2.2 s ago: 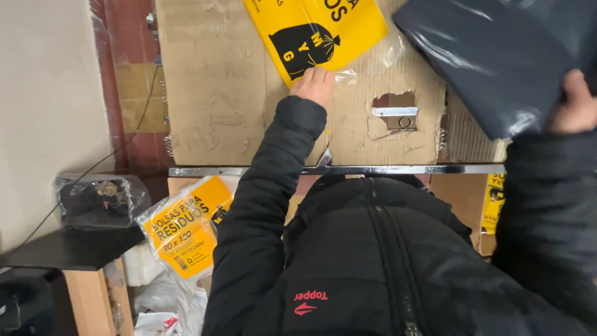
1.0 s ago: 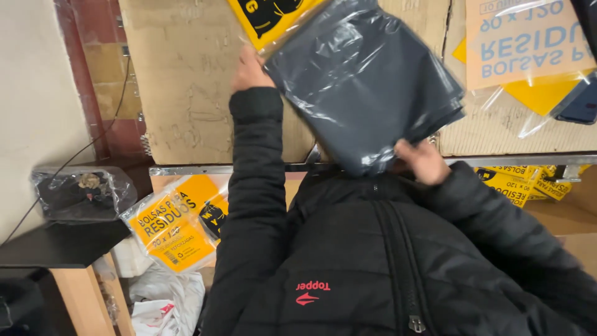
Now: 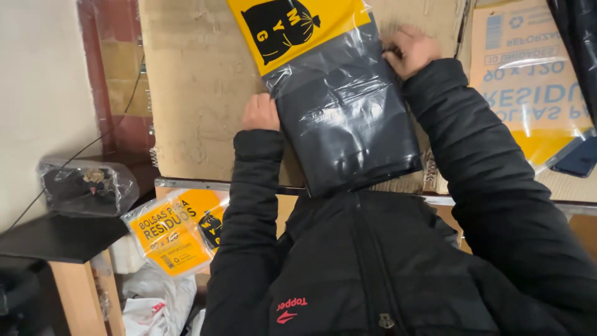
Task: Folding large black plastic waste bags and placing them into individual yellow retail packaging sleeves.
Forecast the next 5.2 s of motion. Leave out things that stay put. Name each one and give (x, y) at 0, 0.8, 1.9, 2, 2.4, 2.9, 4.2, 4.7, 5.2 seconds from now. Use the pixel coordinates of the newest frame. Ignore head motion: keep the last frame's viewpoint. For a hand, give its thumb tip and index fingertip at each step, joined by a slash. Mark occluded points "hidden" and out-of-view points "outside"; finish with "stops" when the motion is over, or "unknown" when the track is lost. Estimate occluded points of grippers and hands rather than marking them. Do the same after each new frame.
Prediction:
folded black waste bags: (340, 112) (359, 136) (455, 193) (507, 203) outside outside hidden hidden hidden
yellow packaging sleeve: (300, 35) (350, 56) (409, 137) (441, 175) outside outside hidden hidden hidden
folded black waste bags: (576, 47) (576, 47) (576, 47) (576, 47) (576, 47) (576, 47) outside outside (406, 114)
left hand: (273, 100)/(269, 98) (303, 146)/(302, 144) (391, 229)/(389, 229) (412, 258)/(413, 258) (569, 318)/(566, 317) (420, 187)/(416, 183) outside (596, 35)/(584, 26) (374, 112)/(364, 93)
right hand: (387, 54)/(386, 45) (420, 127)/(424, 121) (399, 168)/(359, 190) (434, 190)/(406, 200) outside outside outside outside/(595, 153) (485, 166)/(478, 152)

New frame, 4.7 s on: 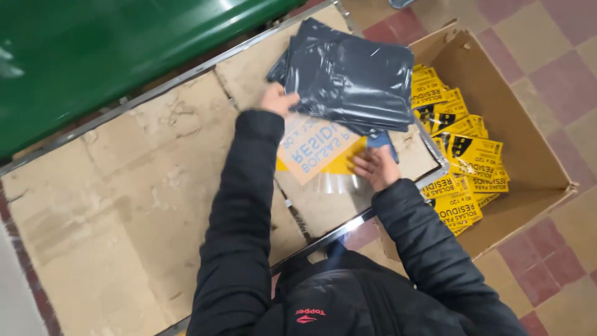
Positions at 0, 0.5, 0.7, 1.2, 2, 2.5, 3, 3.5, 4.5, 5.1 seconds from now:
folded black waste bags: (350, 75) (264, 194) (276, 194) (271, 205) (338, 212) (337, 199) (339, 194) (336, 199) (306, 210) (292, 215)
yellow packaging sleeve: (317, 149) (317, 149) (317, 149) (323, 132) (213, 184) (188, 213) (165, 221) (150, 210) (170, 224) (168, 230)
left hand: (296, 95)/(288, 93) (209, 227)/(193, 220) (253, 156)/(236, 145) (274, 121)/(271, 115) (182, 205)/(198, 207) (131, 226)/(140, 229) (142, 231)/(127, 233) (200, 233)/(177, 216) (204, 238)/(199, 237) (200, 244)/(193, 243)
right hand: (382, 146)/(365, 147) (311, 205)/(305, 196) (305, 210)/(303, 198) (300, 218)/(295, 210) (373, 232)/(367, 214) (365, 220)/(360, 198) (367, 215)/(361, 195) (368, 209)/(360, 189) (337, 207)/(327, 193) (323, 207)/(314, 197)

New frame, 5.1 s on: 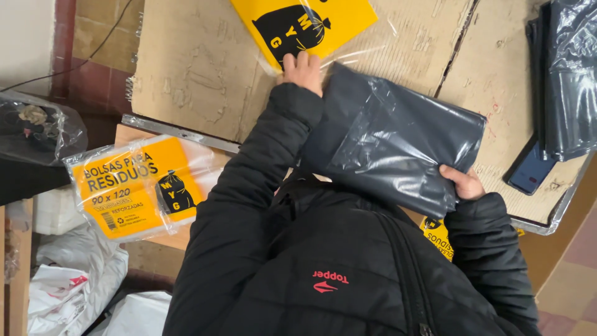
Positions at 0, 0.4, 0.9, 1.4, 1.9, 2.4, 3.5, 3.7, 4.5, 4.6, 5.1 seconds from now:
folded black waste bags: (394, 140) (365, 104) (320, 102) (323, 106) (336, 139) hidden hidden hidden hidden hidden hidden
yellow packaging sleeve: (303, 26) (295, 21) outside outside (355, 58) (556, 307) hidden hidden hidden hidden hidden
yellow packaging sleeve: (138, 187) (138, 187) (138, 187) (138, 187) (138, 187) (138, 187) (138, 187) (138, 187) (140, 161) (136, 163) (118, 165)
left hand: (317, 74)/(314, 66) (278, 81)/(273, 74) (252, 61)/(251, 62) (263, 102)/(261, 101) (287, 132)/(282, 131) outside (419, 237)/(410, 230) (305, 176)/(300, 174) (212, 142)/(208, 142) (202, 142)/(199, 141) (119, 159)/(117, 156)
right hand: (443, 168)/(438, 150) (395, 159)/(384, 152) (373, 39)/(374, 33) (381, 90)/(380, 94) (397, 144)/(391, 144) (491, 335)/(566, 319) unknown

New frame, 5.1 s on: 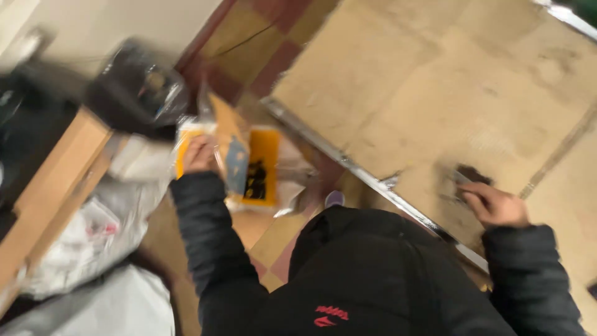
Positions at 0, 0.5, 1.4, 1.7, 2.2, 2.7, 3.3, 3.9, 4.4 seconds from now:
folded black waste bags: outside outside outside outside (525, 231) (486, 233) (510, 218) (512, 229) (504, 236)
yellow packaging sleeve: (229, 145) (476, 91) (496, 98) (501, 92) (529, 61) stops
left hand: (214, 145)/(213, 142) (471, 131)/(484, 130) (435, 161)/(441, 132) (435, 149)/(445, 122) (500, 173)/(516, 153) (555, 240)/(562, 234) (548, 168)/(542, 156) (571, 204)/(577, 180) outside
right hand: (468, 198)/(466, 188) (543, 284)/(544, 276) outside outside (497, 274)/(519, 256) (524, 301)/(555, 302) (577, 281)/(583, 282) (493, 246)/(528, 224) (593, 273)/outside

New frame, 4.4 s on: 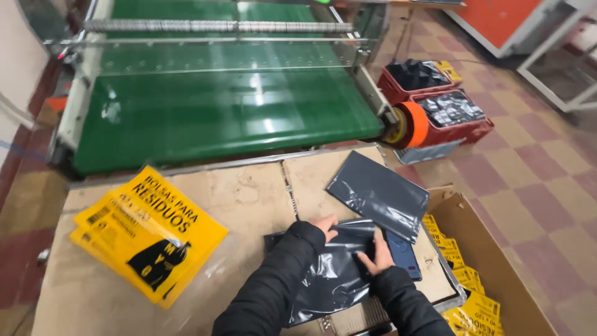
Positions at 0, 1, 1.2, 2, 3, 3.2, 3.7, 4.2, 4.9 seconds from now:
folded black waste bags: (328, 271) (312, 275) (297, 283) (271, 256) (292, 288) (289, 295) (273, 280) (286, 306) (265, 256)
yellow packaging sleeve: (152, 233) (156, 220) (148, 229) (156, 240) (150, 223) (152, 224) (141, 245) (146, 251) (145, 252)
left hand: (337, 233)/(334, 223) (194, 251)/(193, 248) (201, 242)/(200, 241) (223, 311)/(218, 285) (212, 251)/(208, 248) (209, 250)/(206, 247) (178, 294)/(174, 292) (179, 299)/(178, 292) (183, 303)/(178, 298)
right hand: (360, 253)/(375, 229) (351, 276)/(349, 262) (339, 279)/(335, 268) (295, 254)/(292, 246) (337, 283)/(330, 274) (332, 286)/(325, 277) (313, 270)/(308, 264) (324, 288)/(316, 280) (303, 265)/(299, 258)

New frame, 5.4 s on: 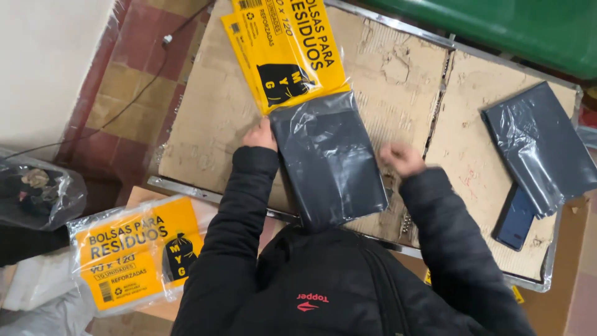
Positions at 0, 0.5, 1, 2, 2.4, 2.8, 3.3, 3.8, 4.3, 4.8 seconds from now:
folded black waste bags: (328, 161) (328, 161) (336, 193) hidden hidden outside hidden hidden hidden hidden
yellow packaging sleeve: (294, 51) (296, 49) (350, 116) (441, 170) outside outside outside hidden hidden hidden
yellow packaging sleeve: (244, 58) (244, 58) (244, 58) (244, 58) (244, 58) (244, 58) (244, 58) (244, 58) (244, 58) (297, 110)
folded black waste bags: (541, 147) (541, 147) (541, 147) (541, 147) (541, 147) (541, 147) (541, 147) (541, 147) (556, 181) (536, 201)
left hand: (269, 130)/(266, 122) (268, 140)/(266, 139) (290, 188)/(286, 188) (384, 226)/(383, 227) (483, 305)/(485, 307) (504, 331)/(503, 331) (494, 322)/(492, 321) (494, 320)/(489, 319) (404, 288)/(394, 287) (336, 205)/(336, 184)
right hand: (383, 155)/(379, 159) (360, 111)/(361, 115) (383, 196)/(383, 195) (402, 176)/(383, 177) outside outside (558, 313)/(553, 306) (566, 241)/(581, 244) (596, 218)/outside outside

